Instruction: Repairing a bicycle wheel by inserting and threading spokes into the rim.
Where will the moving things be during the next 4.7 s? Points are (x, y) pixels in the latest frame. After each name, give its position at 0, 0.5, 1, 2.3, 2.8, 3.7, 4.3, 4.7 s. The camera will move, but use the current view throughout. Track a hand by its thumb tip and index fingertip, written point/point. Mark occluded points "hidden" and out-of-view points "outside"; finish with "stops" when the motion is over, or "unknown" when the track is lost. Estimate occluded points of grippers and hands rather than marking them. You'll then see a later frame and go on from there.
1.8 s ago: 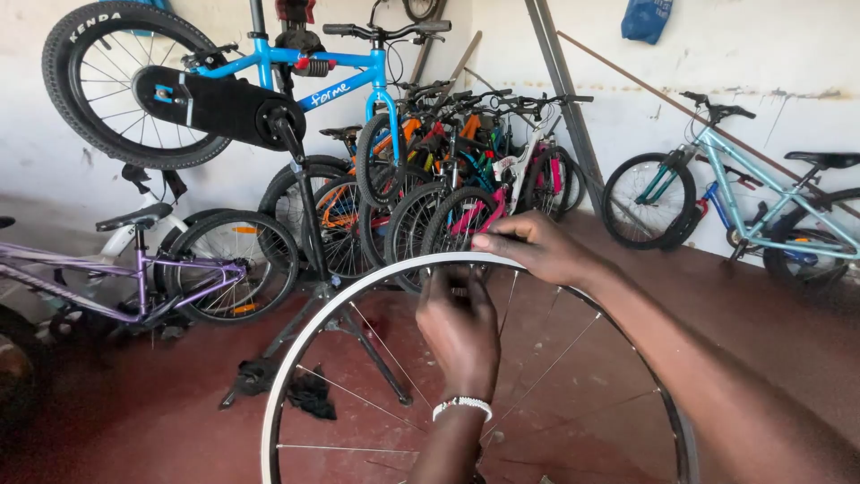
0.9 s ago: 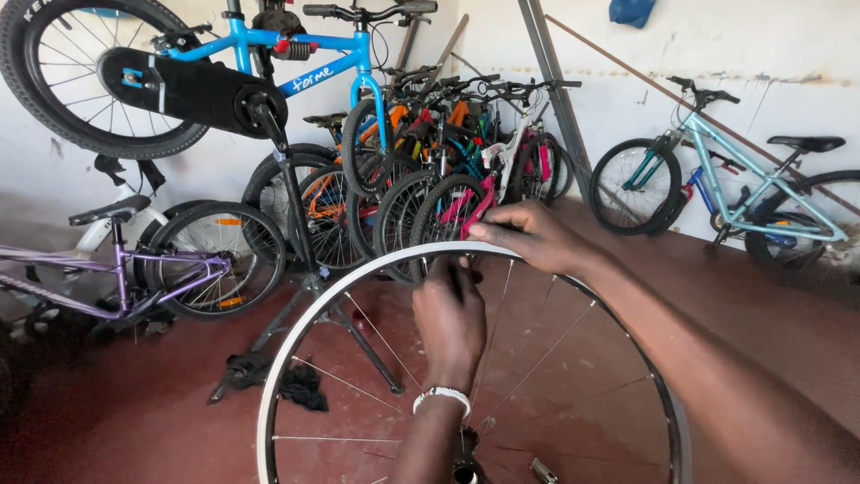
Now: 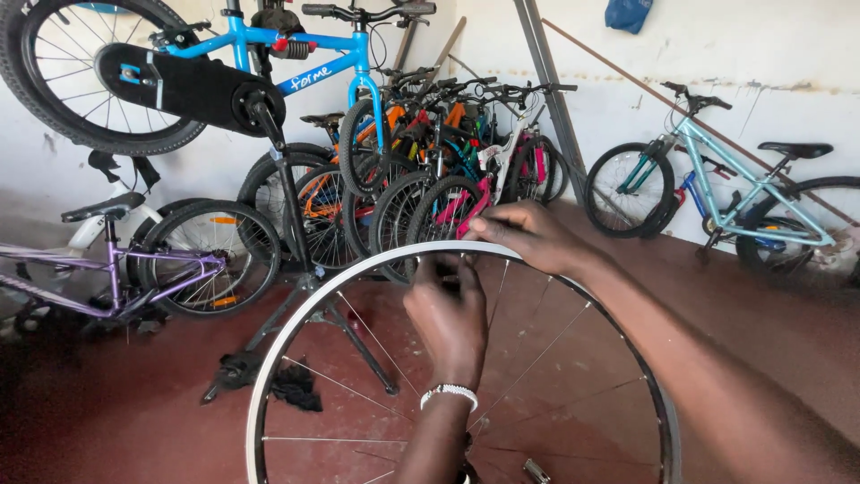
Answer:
left hand: (461, 260)/(461, 264) (467, 264)/(465, 266) (460, 261)/(478, 270) (466, 259)/(477, 269) (465, 260)/(468, 266) (467, 267)/(470, 270) (464, 267)/(462, 267) (471, 268)/(469, 273)

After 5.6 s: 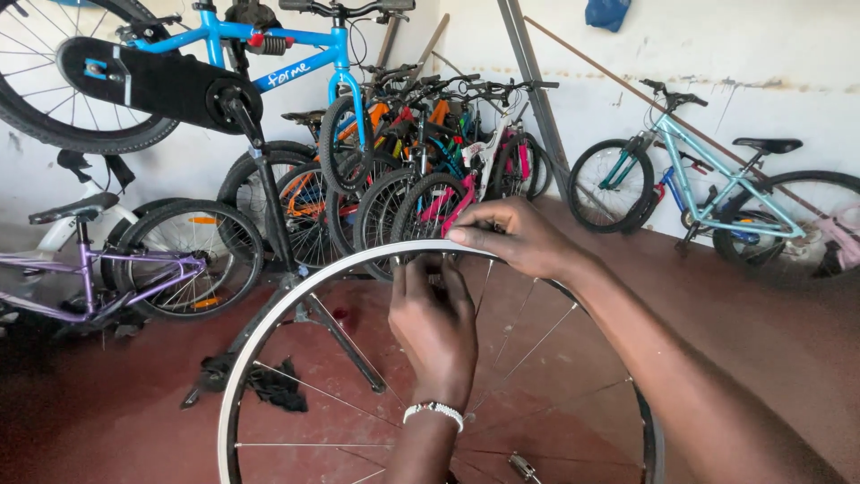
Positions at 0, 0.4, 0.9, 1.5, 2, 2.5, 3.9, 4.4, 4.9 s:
silver-rimmed spoked bicycle wheel: (441, 426) (444, 427) (444, 430) (440, 439) (440, 438) (451, 446) (446, 432) (446, 430) (446, 422)
small round metal spoke wrench: (435, 280) (431, 276) hidden hidden (530, 232) (584, 282) (519, 239) (494, 228) (496, 229)
left hand: (440, 262)/(439, 263) (440, 262)/(446, 262) (446, 264)/(450, 268) (427, 433)/(409, 467) (434, 432)/(416, 451) (433, 415)/(427, 419) (438, 236)/(451, 262) (446, 239)/(459, 254) (440, 231)/(455, 260)
right hand: (450, 232)/(444, 237) (452, 233)/(444, 239) (453, 235)/(446, 238) (454, 240)/(446, 238) (488, 258)/(490, 237) (539, 293)/(561, 282) (517, 237)/(495, 223) (461, 211)/(458, 204) (467, 216)/(463, 209)

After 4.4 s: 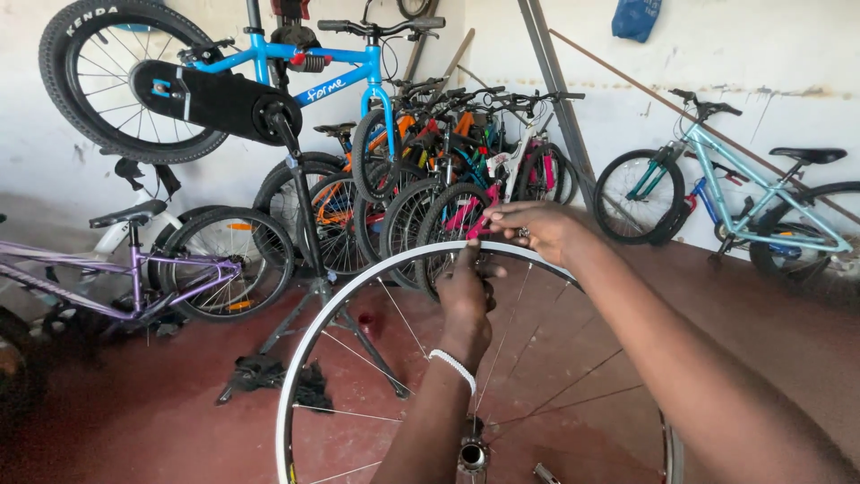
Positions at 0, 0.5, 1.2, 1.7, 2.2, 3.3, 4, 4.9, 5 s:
silver-rimmed spoked bicycle wheel: (477, 423) (476, 416) (476, 415) (478, 396) stops
small round metal spoke wrench: (523, 234) (524, 234) hidden hidden hidden (523, 215) stops
left hand: (478, 242)/(490, 257) (472, 235)/(486, 263) (474, 233)/(484, 264) (493, 227)/(498, 244) (493, 234)/(490, 249) (469, 225)/(489, 251) (469, 230)/(491, 255) (469, 235)/(487, 256) (471, 238)/(490, 254)
right hand: (492, 216)/(488, 210) (496, 222)/(492, 215) (491, 236)/(486, 229) (498, 229)/(494, 218) (495, 231)/(490, 223) (501, 240)/(495, 234) stops

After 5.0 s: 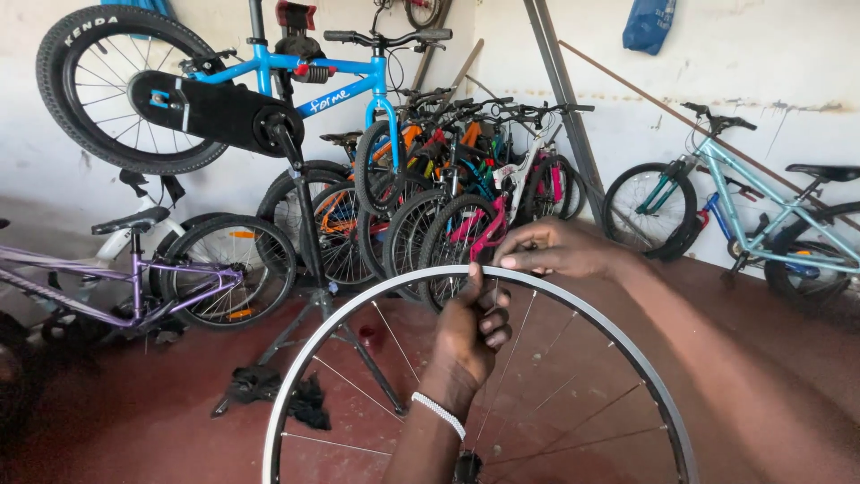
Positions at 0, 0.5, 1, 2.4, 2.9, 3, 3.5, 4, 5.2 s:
small round metal spoke wrench: (529, 246) (524, 240) (529, 247) (540, 248) (535, 244) (531, 243) (534, 248) (529, 256) (536, 268)
left hand: (475, 265)/(495, 283) (473, 265)/(494, 283) (474, 263)/(498, 287) (475, 261)/(501, 290) (477, 262)/(506, 287) (475, 265)/(501, 283) (476, 263)/(503, 288) (482, 284)/(496, 287) (490, 294)/(500, 286)
right hand: (509, 266)/(497, 263) (507, 265)/(486, 257) (510, 273)/(494, 263) (514, 270)/(499, 263) (509, 266)/(492, 257) (508, 266)/(490, 257) (515, 269)/(491, 259) (489, 271)/(488, 264) (503, 288)/(497, 271)

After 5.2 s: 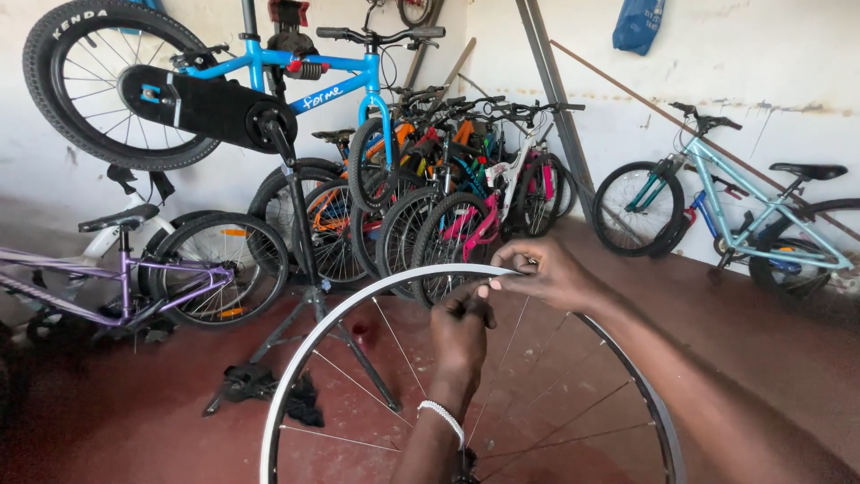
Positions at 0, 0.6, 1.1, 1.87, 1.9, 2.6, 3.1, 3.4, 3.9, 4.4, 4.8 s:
small round metal spoke wrench: (529, 262) (530, 264) (532, 264) (530, 265) (530, 265) (531, 266) (482, 299) (462, 290) (446, 280) (461, 288) (457, 289)
left hand: (485, 289)/(495, 281) (485, 289)/(494, 282) (480, 289)/(490, 283) (483, 291)/(492, 285) (482, 291)/(492, 284) (488, 289)/(496, 284) (491, 286)/(494, 288) (481, 272)/(496, 283) (455, 263)/(454, 264) (469, 271)/(476, 284) (465, 276)/(463, 280)
right hand: (497, 282)/(491, 266) (502, 289)/(498, 274) (504, 291)/(500, 276) (498, 289)/(495, 275) (497, 288)/(495, 273) (504, 288)/(500, 276) (503, 253)/(495, 262) (492, 238)/(487, 256) (449, 220)/(452, 242) (474, 229)/(476, 251) (462, 235)/(465, 250)

